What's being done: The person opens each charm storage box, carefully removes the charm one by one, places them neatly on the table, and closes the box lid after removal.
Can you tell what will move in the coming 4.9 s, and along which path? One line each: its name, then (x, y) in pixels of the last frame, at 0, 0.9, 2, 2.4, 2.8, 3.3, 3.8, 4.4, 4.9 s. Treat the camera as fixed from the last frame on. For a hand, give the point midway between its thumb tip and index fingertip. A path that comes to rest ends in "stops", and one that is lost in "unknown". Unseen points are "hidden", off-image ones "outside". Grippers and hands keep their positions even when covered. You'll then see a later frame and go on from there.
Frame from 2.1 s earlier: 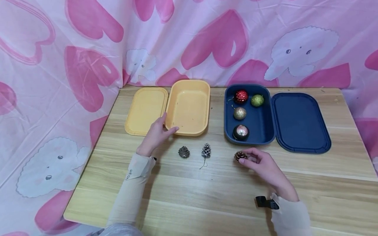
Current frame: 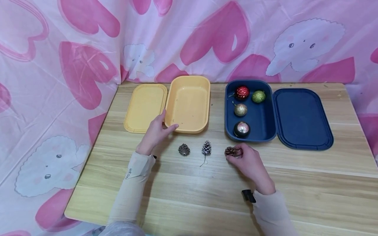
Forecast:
right hand: (233, 154) (232, 154) (250, 150) (263, 135) (255, 129) (246, 124) (243, 127) stops

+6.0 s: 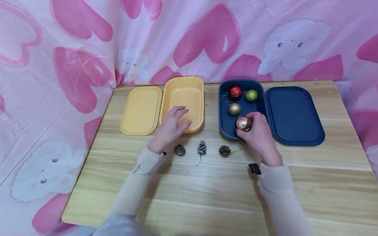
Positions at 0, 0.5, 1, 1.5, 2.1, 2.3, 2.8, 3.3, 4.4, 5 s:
shiny rose-gold bauble: (243, 124) (249, 126) (248, 132) (241, 135) (232, 135) (230, 136) (209, 147) (190, 170) (180, 175) (180, 170)
left hand: (190, 115) (213, 117) (220, 124) (221, 128) (221, 133) (224, 136) (211, 148) (190, 171) (181, 174) (179, 167)
right hand: (245, 123) (248, 123) (251, 132) (243, 136) (237, 138) (234, 139) (240, 135) (272, 124) stops

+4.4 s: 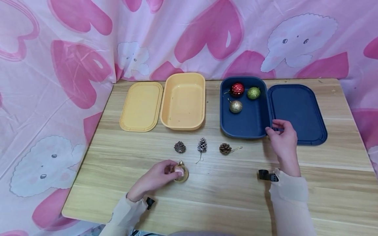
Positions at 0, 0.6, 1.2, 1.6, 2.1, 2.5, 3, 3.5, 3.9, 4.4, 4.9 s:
left hand: (181, 172) (179, 165) (177, 163) (169, 151) (197, 114) (224, 96) (239, 99) (241, 105) stops

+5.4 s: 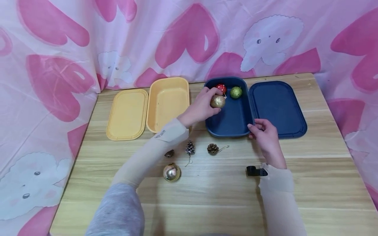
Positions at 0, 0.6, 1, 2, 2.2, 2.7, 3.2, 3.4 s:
gold glitter bauble: (218, 102) (201, 106) (196, 116) (193, 160) (194, 165) (195, 168) (194, 162) (194, 162)
left hand: (223, 101) (204, 106) (199, 116) (196, 161) (197, 167) (196, 172) (199, 149) (210, 123)

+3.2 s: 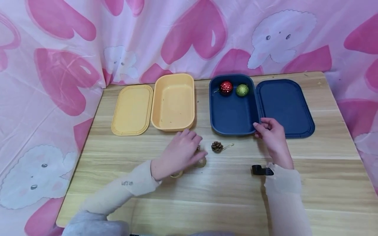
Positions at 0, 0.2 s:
left hand: (205, 147) (216, 121)

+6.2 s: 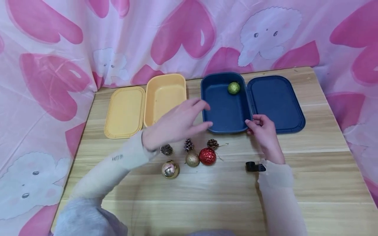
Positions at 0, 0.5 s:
left hand: (212, 117) (227, 77)

